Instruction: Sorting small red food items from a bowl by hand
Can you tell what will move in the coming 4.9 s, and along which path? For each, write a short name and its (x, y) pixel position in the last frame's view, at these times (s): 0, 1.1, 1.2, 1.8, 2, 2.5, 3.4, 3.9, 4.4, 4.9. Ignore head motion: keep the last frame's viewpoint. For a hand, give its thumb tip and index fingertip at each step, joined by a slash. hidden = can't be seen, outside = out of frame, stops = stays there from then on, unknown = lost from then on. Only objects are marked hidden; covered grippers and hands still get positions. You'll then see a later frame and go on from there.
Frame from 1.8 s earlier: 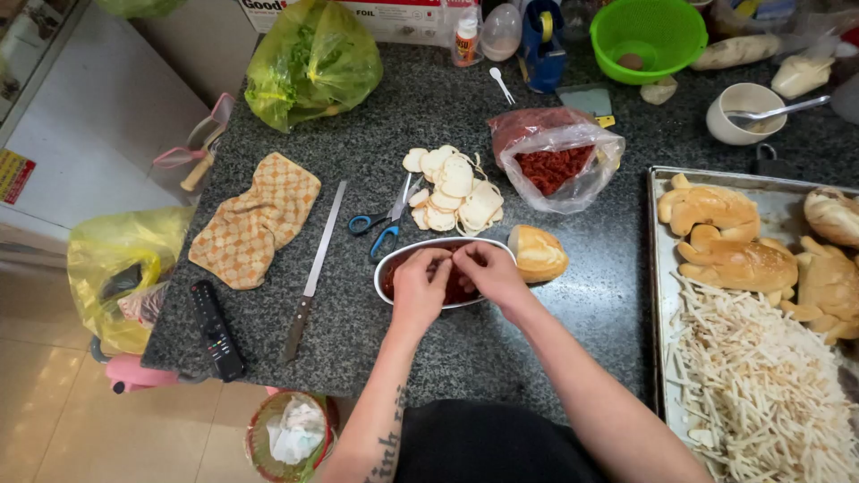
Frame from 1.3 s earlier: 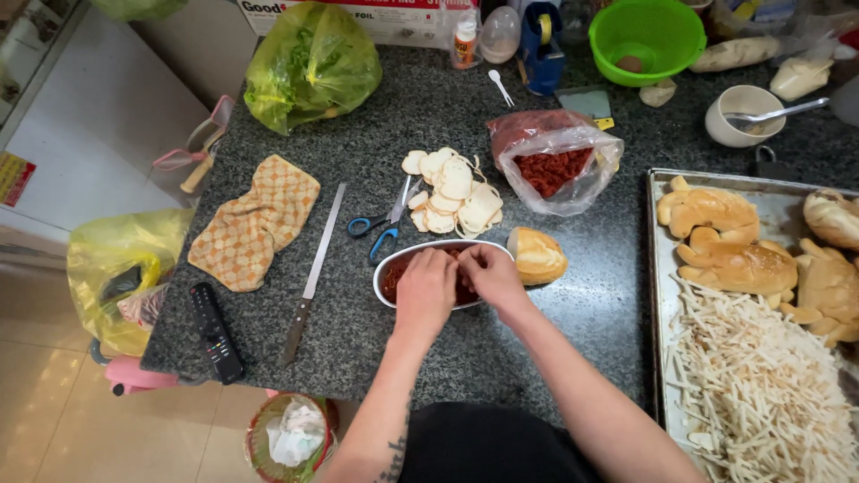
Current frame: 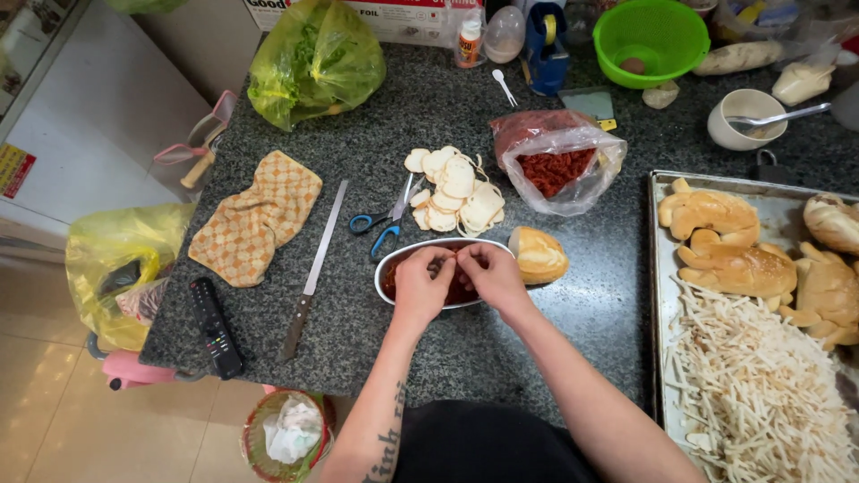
left hand: (453, 260)/(453, 255) (443, 266)/(440, 266) (439, 267)/(438, 265) (459, 271)/(463, 262) (447, 260)/(451, 255) (448, 260)/(451, 260) (447, 254)/(455, 265) (451, 257)/(452, 253) (451, 257)/(452, 253) (455, 263)/(454, 262)

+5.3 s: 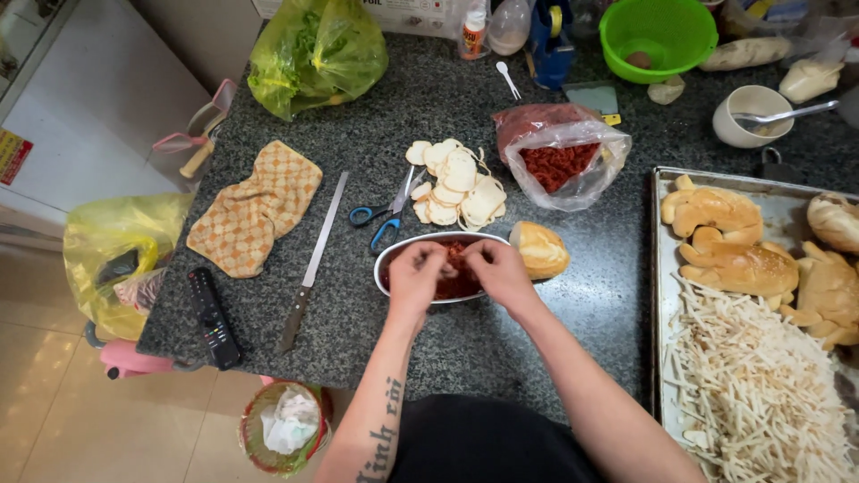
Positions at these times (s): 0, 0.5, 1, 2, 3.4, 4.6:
left hand: (444, 252)/(447, 249) (458, 268)/(457, 258) (450, 256)/(451, 252) stops

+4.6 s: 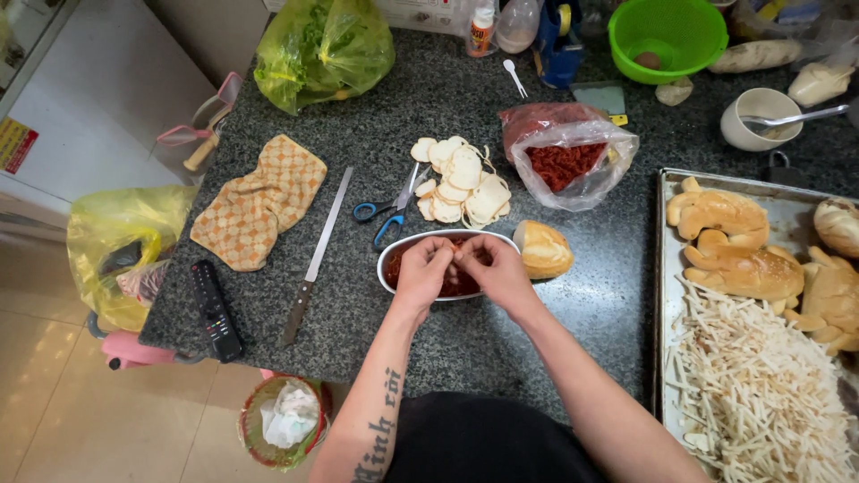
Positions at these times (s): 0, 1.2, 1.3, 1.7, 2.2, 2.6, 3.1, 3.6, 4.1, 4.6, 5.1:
left hand: (449, 254)/(456, 252) (445, 254)/(442, 253) (448, 264)/(444, 258) (466, 263)/(469, 251) (454, 256)/(461, 246) (450, 255)/(460, 244) (453, 256)/(455, 252) (458, 258)/(456, 250) (450, 256)/(452, 256) (443, 249)/(448, 246) (447, 256)/(446, 258)
right hand: (457, 256)/(458, 251) (472, 256)/(467, 250) (478, 253)/(464, 246) (469, 249)/(457, 237) (460, 253)/(459, 254) (467, 250)/(464, 252) (461, 249)/(457, 250) (462, 248)/(460, 251) (459, 249)/(457, 255) (452, 243)/(448, 255) (453, 251)/(452, 265)

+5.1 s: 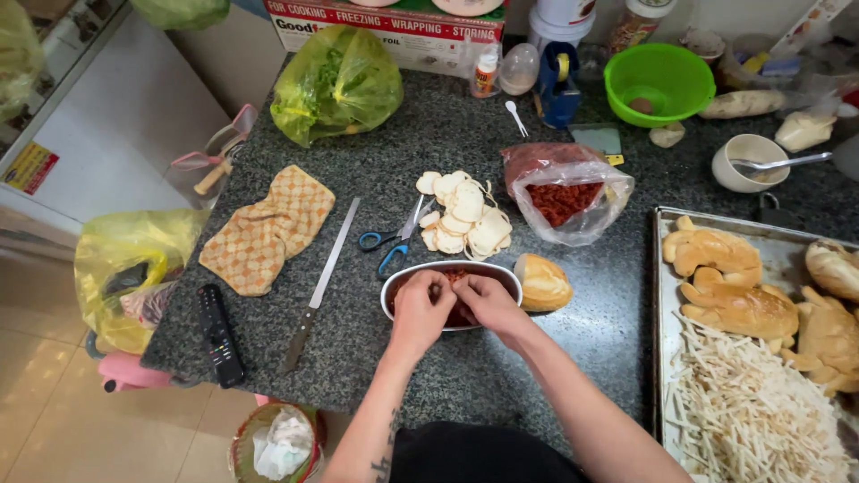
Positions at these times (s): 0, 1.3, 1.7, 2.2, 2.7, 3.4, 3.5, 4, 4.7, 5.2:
left hand: (449, 287)/(448, 289) (448, 294)/(450, 290) (466, 287)/(467, 280) (466, 297)/(466, 278) (458, 286)/(462, 277) (445, 275)/(445, 275) (449, 281)/(448, 279) (465, 297)/(465, 278) (462, 286)/(462, 283) (445, 285)/(448, 282)
right hand: (455, 282)/(453, 295) (470, 284)/(468, 280) (473, 279)/(466, 270) (473, 280)/(458, 267) (465, 274)/(464, 284) (465, 273)/(464, 287) (464, 275)/(461, 284) (470, 282)/(456, 266) (466, 278)/(462, 276) (468, 282)/(462, 274)

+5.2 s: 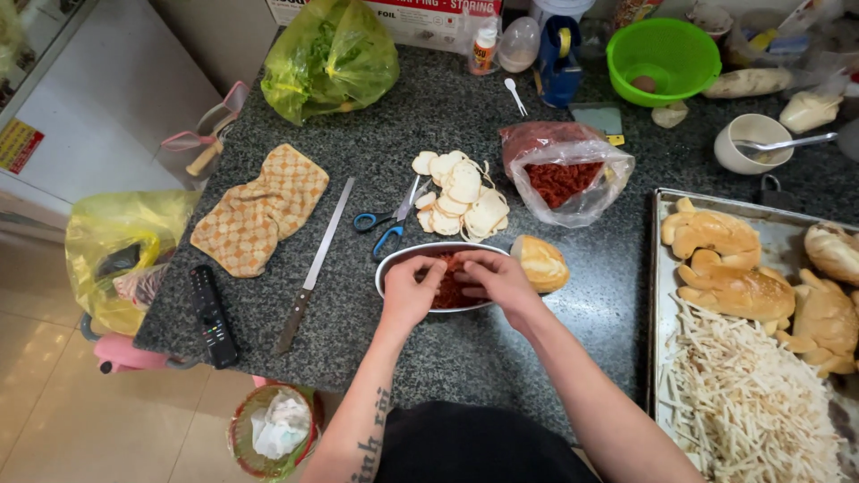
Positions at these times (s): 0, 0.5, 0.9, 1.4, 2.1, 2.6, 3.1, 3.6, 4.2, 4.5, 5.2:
left hand: (441, 266)/(444, 264) (451, 270)/(448, 267) (453, 274)/(451, 262) (449, 260)/(455, 260) (456, 271)/(455, 262) (446, 262)/(448, 260) (449, 266)/(451, 263) (446, 266)/(450, 270) (459, 277)/(462, 259) (451, 273)/(447, 267) (456, 273)/(454, 268)

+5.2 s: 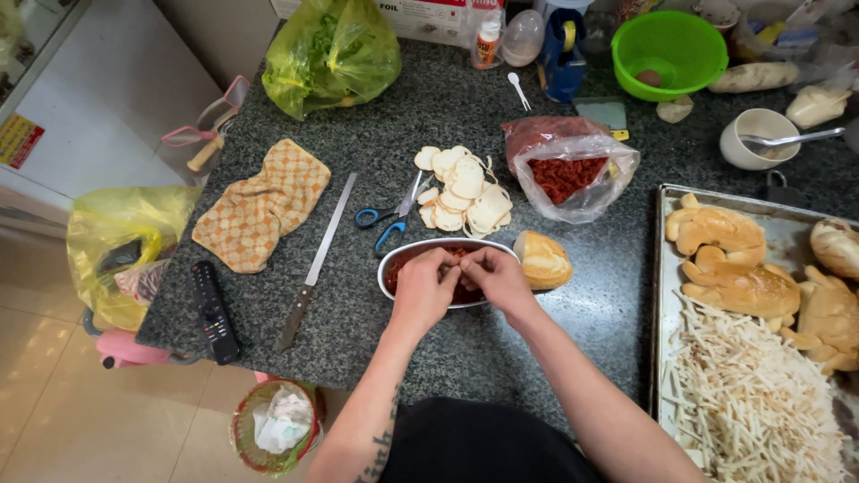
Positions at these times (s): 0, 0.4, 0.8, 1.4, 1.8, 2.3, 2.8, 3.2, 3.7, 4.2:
left hand: (458, 269)/(457, 264) (454, 262)/(456, 259) (452, 261)/(453, 260) (455, 262)/(458, 256) (450, 256)/(456, 256) (453, 261)/(455, 255) (457, 265)/(459, 265) (453, 261)/(457, 263) (443, 257)/(447, 265) (454, 269)/(453, 271)

